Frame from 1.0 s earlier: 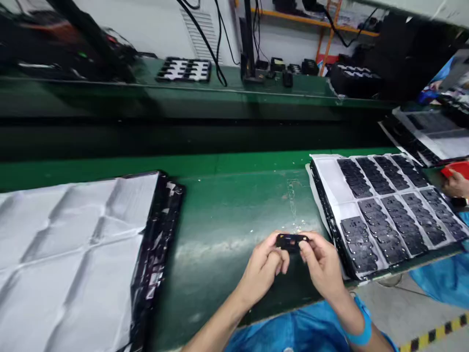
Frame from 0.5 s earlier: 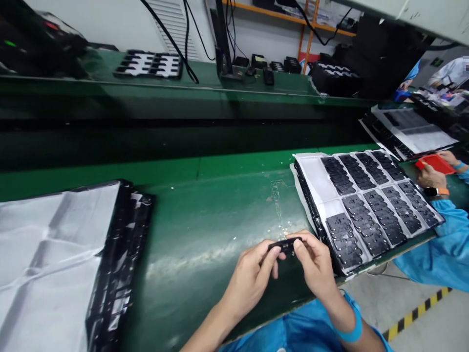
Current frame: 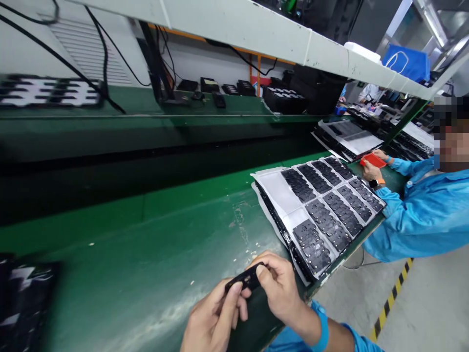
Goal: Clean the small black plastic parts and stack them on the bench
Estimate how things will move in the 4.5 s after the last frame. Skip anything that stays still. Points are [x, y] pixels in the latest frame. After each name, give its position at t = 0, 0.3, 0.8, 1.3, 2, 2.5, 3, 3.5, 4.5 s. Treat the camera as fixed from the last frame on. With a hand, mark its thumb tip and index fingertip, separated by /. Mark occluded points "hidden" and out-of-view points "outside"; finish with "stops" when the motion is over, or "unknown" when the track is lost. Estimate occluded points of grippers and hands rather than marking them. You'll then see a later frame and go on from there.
small black plastic part: [245, 280] [243, 279] [243, 276] [235, 282] [238, 285] [238, 287] [236, 289] [234, 292] [239, 297]
left hand: [241, 286]/[245, 299] [239, 281]/[245, 297] [230, 281]/[237, 299] [226, 280]/[231, 286] [228, 281]/[235, 285] [225, 287]/[239, 282] [222, 289]/[236, 286] [222, 289]/[236, 286] [227, 294]/[242, 286]
right hand: [256, 267]/[244, 280] [254, 270]/[242, 282] [259, 282]/[247, 289] [247, 283]/[230, 288] [253, 279]/[240, 274] [253, 282]/[240, 270] [251, 285]/[238, 274] [251, 289]/[236, 277] [250, 281]/[247, 290]

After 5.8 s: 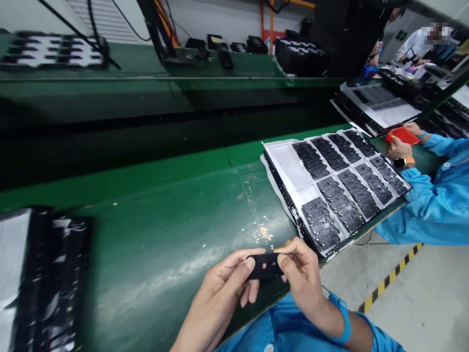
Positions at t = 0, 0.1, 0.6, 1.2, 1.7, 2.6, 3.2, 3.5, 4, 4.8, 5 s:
small black plastic part: [265, 265] [275, 260] [312, 199] hidden hidden hidden hidden hidden hidden hidden hidden
small black plastic part: hidden hidden hidden hidden hidden hidden [334, 175] [306, 165] [308, 185] [304, 179] [304, 179]
left hand: [257, 258]/[264, 259] [268, 254]/[268, 258] [318, 199]/[321, 196] [310, 214]/[316, 205] [310, 213]/[313, 204] [327, 191]/[327, 192] [321, 177]/[328, 181] [296, 167]/[302, 169] [304, 188]/[302, 188] [298, 173]/[294, 176] [292, 172]/[290, 177]
right hand: [278, 256]/[276, 265] [287, 251]/[284, 260] [327, 226]/[317, 216] [315, 239]/[310, 215] [309, 246]/[310, 218] [334, 227]/[330, 209] [340, 229]/[333, 213] [339, 227]/[333, 212] [312, 214]/[305, 202] [320, 215]/[312, 201] [336, 203]/[330, 192]

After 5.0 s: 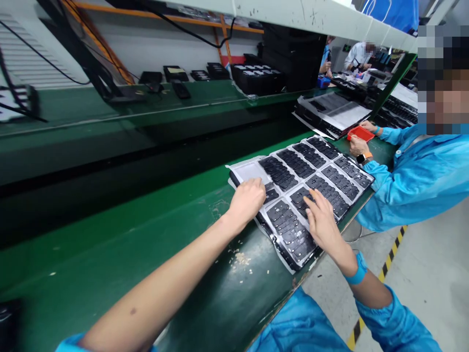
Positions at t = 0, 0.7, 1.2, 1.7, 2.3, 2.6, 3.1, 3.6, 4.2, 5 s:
left hand: [260, 189]/[260, 195] [263, 196]/[261, 198] [294, 207]/[296, 198] [299, 207]/[300, 195] [269, 166]/[266, 161] [266, 160]/[264, 159] [262, 196]/[261, 196] [263, 195]/[263, 192] [263, 195]/[263, 197] [263, 197]/[259, 196]
right hand: [309, 210]/[302, 200] [310, 221]/[305, 204] [321, 224]/[320, 203] [320, 230]/[319, 211] [322, 229]/[320, 212] [319, 228]/[319, 209] [283, 213]/[274, 204] [278, 208]/[268, 201] stops

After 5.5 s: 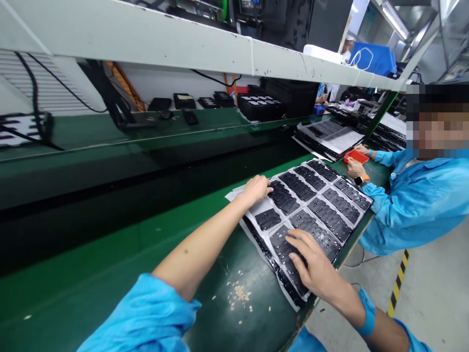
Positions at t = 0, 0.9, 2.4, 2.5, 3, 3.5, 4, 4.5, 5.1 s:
small black plastic part: [269, 185] [262, 173] [261, 209] hidden hidden hidden hidden hidden hidden
left hand: [272, 189]/[270, 186] [259, 176]/[260, 181] [264, 212]/[261, 216] [265, 202]/[263, 207] [273, 193]/[273, 190] [277, 207]/[280, 209] [295, 217]/[299, 222] [299, 213]/[300, 219] [215, 290]/[246, 277]
right hand: [294, 253]/[284, 240] [274, 207]/[274, 191] [283, 210]/[279, 198] [285, 211]/[280, 198] [304, 246]/[295, 235] [299, 291]/[318, 314] [295, 310]/[309, 332] [301, 309]/[321, 335] [265, 330]/[255, 332]

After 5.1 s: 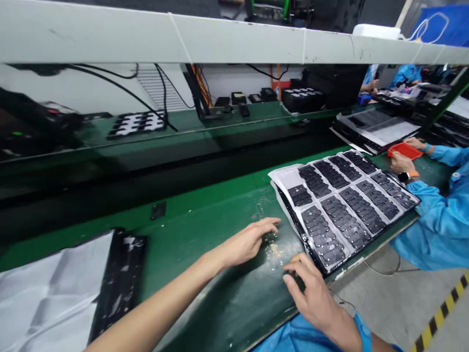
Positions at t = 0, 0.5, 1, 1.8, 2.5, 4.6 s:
left hand: [258, 237]/[279, 235] [275, 246]/[267, 225] [198, 227]/[187, 216] [261, 237]/[254, 221] [278, 235]/[281, 216] unknown
right hand: [290, 275]/[283, 273] [283, 253]/[287, 229] [269, 249]/[275, 225] [285, 240]/[286, 220] [298, 245]/[296, 226] unknown

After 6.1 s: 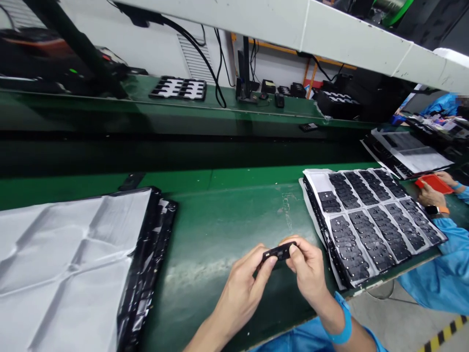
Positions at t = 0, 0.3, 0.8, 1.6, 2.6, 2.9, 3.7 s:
small black plastic part: [279, 252] [283, 248] [289, 249] [297, 245] [313, 233] [309, 231] [330, 186]
left hand: [272, 257]/[269, 276] [275, 253]/[272, 271] [275, 242]/[278, 263] [282, 255]/[286, 264] [295, 241]/[299, 238] [297, 230]/[294, 235] [330, 191]/[327, 188]
right hand: [289, 245]/[278, 254] [290, 251]/[282, 252] [296, 252]/[288, 260] [302, 247]/[296, 256] [311, 241]/[305, 244] [305, 246]/[299, 245] [303, 262]/[291, 259]

